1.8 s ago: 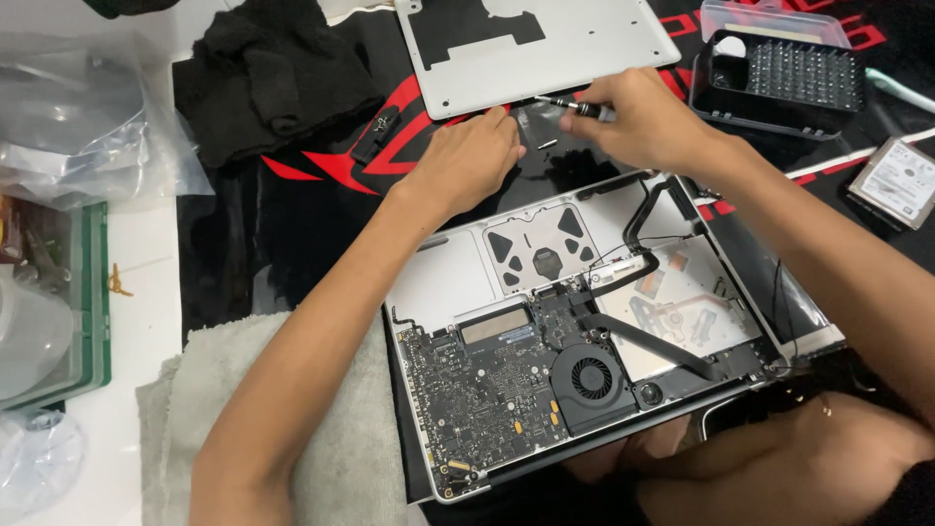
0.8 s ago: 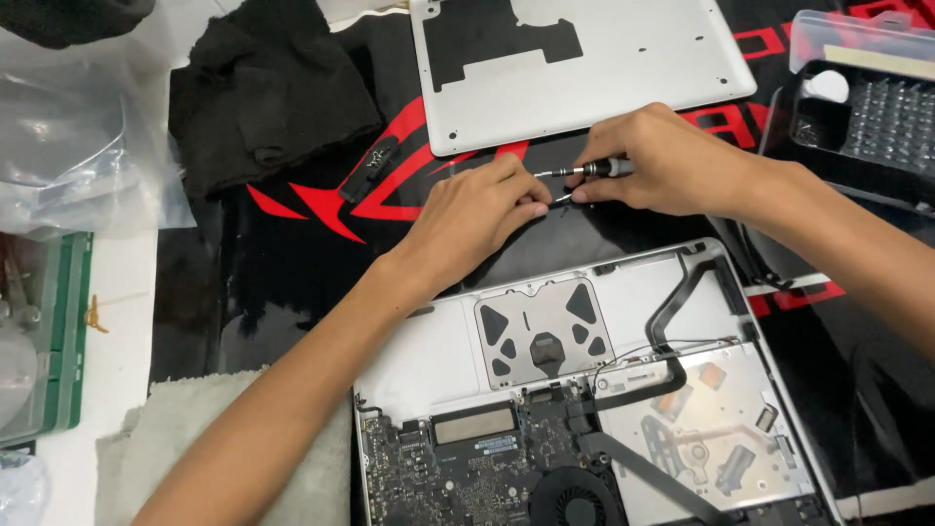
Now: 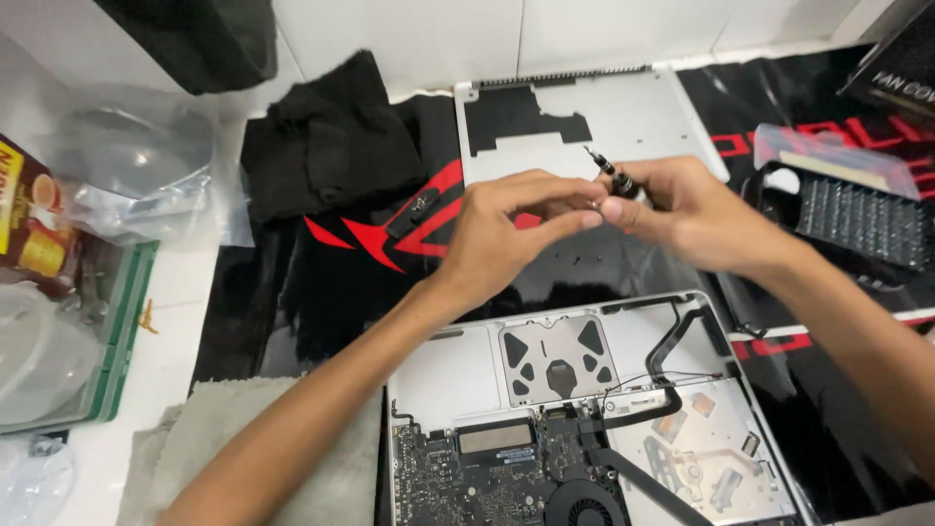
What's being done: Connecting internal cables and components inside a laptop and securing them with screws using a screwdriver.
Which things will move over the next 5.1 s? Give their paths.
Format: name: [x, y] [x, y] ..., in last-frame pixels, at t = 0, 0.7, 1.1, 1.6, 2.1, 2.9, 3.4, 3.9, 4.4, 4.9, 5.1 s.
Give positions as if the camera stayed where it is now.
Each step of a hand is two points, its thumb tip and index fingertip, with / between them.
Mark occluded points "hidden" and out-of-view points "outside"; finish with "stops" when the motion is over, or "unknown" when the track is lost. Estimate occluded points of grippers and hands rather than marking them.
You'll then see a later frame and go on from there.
black and silver precision screwdriver: [622, 183] [705, 178] [708, 215] [717, 233] [742, 250] [866, 397] [820, 375] [790, 370] [793, 392] [793, 401] [782, 391]
small silver screwdriver bit: [595, 206] [583, 198] [603, 186] [663, 220] [695, 175] [818, 418] [832, 414] [847, 410] [828, 423] [824, 425] [806, 433]
left hand: [591, 224]/[600, 186] [581, 211]/[587, 191] [586, 211]/[610, 160] [649, 256]/[667, 216] [687, 223]/[692, 196] [744, 407]/[793, 397] [745, 397]/[791, 382] [775, 407]/[814, 393] [757, 413]/[805, 404] [761, 406]/[808, 406] [747, 420]/[784, 413]
right hand: [601, 208]/[597, 219] [670, 212]/[642, 192] [672, 225]/[642, 197] [699, 251]/[666, 218] [754, 280]/[706, 229] [752, 386]/[732, 367] [763, 387]/[725, 337] [791, 388]/[730, 352] [818, 417]/[724, 379] [813, 419]/[723, 391] [779, 414]/[727, 382]

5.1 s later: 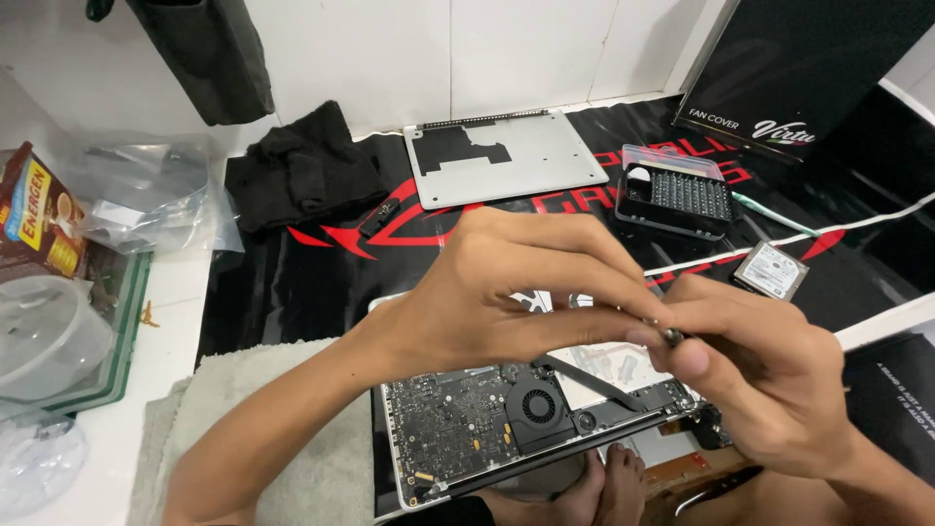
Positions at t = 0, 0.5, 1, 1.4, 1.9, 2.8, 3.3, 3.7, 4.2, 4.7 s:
black and silver precision screwdriver: [672, 336] [701, 328] [652, 291] [622, 268] [591, 244] [522, 286] [548, 252] [548, 251] [547, 262] [555, 247]
small silver screwdriver bit: [652, 320] hidden hidden hidden hidden [474, 280] [475, 286] [476, 291] stops
left hand: [637, 340]/[650, 324] [635, 350]/[627, 332] [641, 336]/[649, 319] [611, 301]/[646, 285] [523, 250]/[509, 244] [471, 290]/[475, 283] [487, 296]/[493, 291] [496, 292]/[494, 292] [489, 278]/[479, 279] [486, 269]/[474, 278]
right hand: [672, 352]/[638, 337] [708, 348]/[677, 315] [711, 344]/[703, 312] [714, 345]/[710, 309] [602, 260]/[576, 238] [524, 294]/[521, 290] [545, 269]/[531, 266] [539, 269]/[528, 269] [533, 284]/[523, 279] [535, 270]/[526, 260]

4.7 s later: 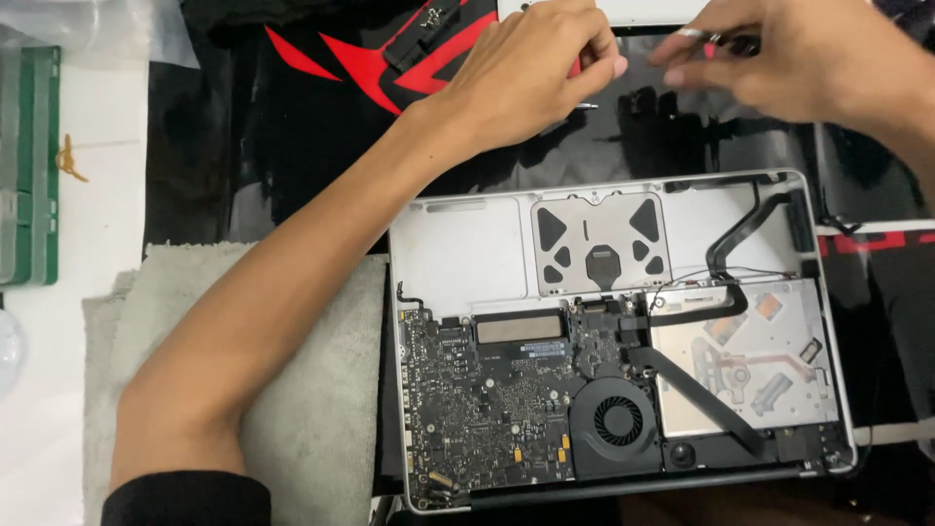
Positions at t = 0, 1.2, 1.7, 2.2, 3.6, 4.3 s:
black and silver precision screwdriver: [736, 42] [930, 136] [903, 522] outside outside outside
left hand: [616, 64]/[589, 76] [571, 85]/[574, 79] [770, 405]/[796, 377] [747, 497]/[740, 450] [732, 490]/[821, 476] [750, 481]/[815, 469]
right hand: [683, 81]/[674, 61] [884, 131]/[868, 126] outside/[851, 483] outside/[774, 524] outside/[861, 524] outside/[851, 474]

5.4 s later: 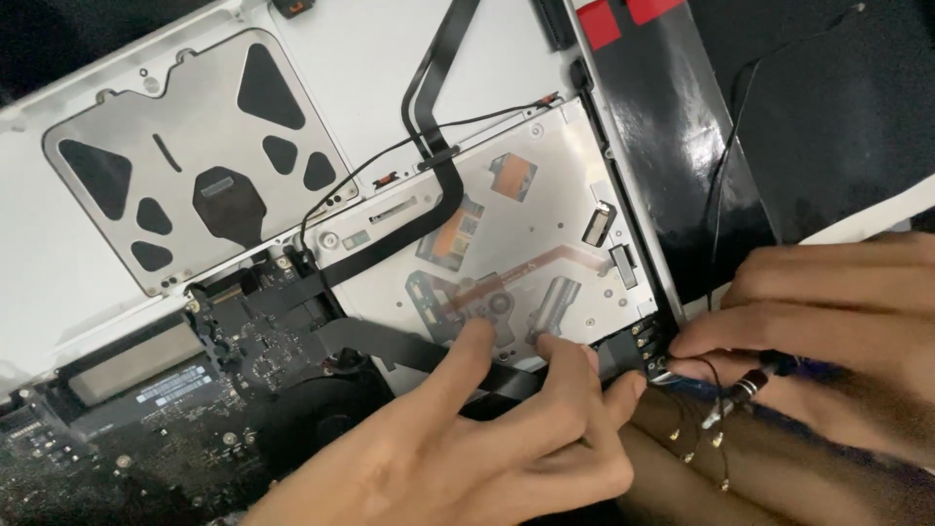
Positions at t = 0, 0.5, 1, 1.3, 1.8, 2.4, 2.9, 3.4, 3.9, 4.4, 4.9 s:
black and silver precision screwdriver: [757, 380] [754, 320] [750, 326] [754, 335] [732, 410] [710, 489] [694, 490] [747, 464] [718, 443] [737, 462] hidden
thin black antenna wires with gold connectors: [698, 402] [697, 387] [694, 391] [699, 393] [707, 399] [712, 387] [714, 384] [704, 396] [701, 391] [692, 407] [702, 399]
left hand: [538, 405]/[630, 373] [520, 404]/[634, 370] [524, 404]/[613, 375] [527, 410]/[611, 379] [528, 408]/[590, 380] [525, 399]/[591, 381] [538, 401]/[612, 376] [535, 414]/[620, 378] [540, 410]/[623, 383] [530, 424]/[636, 370] [551, 486]/[603, 458]
right hand: [701, 378]/[691, 359] [701, 377]/[699, 360] [691, 378]/[692, 351] [683, 374]/[696, 356] [733, 428]/[688, 360] [730, 423]/[656, 382] [711, 459]/[659, 384] [718, 444]/[703, 374] [738, 438]/[676, 371] [728, 466]/[683, 357] outside

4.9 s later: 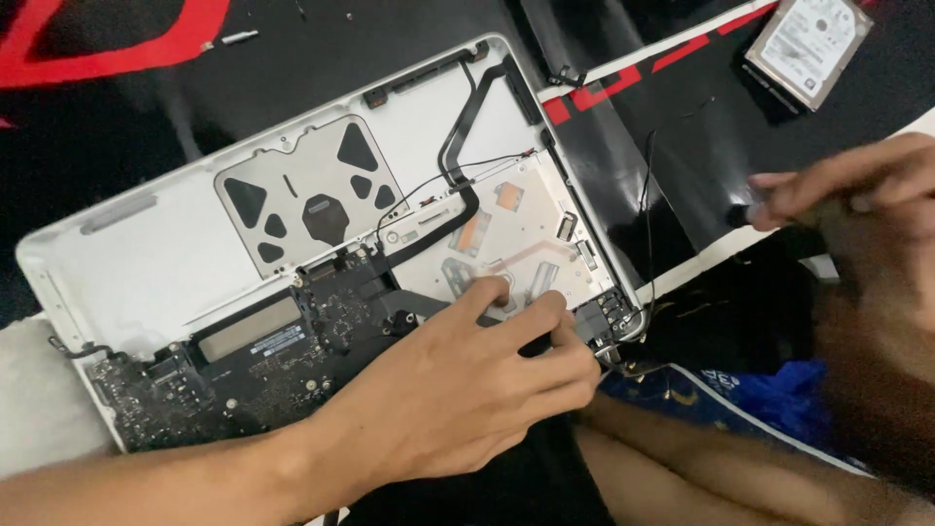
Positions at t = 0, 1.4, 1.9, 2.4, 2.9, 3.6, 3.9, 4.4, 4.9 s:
black and silver precision screwdriver: hidden hidden [719, 430] [669, 418] hidden hidden hidden [697, 329] [704, 322]
thin black antenna wires with gold connectors: [657, 380] [657, 380] [657, 380] [659, 357] [655, 398] [650, 384] [650, 369] [638, 332] [642, 341]
left hand: [536, 395]/[568, 359] [541, 366]/[596, 342] [530, 345]/[556, 335] [544, 348]/[564, 318] [516, 337]/[545, 322] [508, 333]/[558, 311] [498, 348]/[545, 338] [497, 344]/[549, 335] [495, 351]/[556, 342]
right hand: [897, 206]/[864, 178] [809, 181]/[776, 159] [693, 424]/[627, 352] [676, 409]/[616, 347] [684, 405]/[636, 376] [672, 408]/[630, 395] [658, 399]/[636, 373] [635, 351]/[630, 327] [645, 354]/[633, 335]

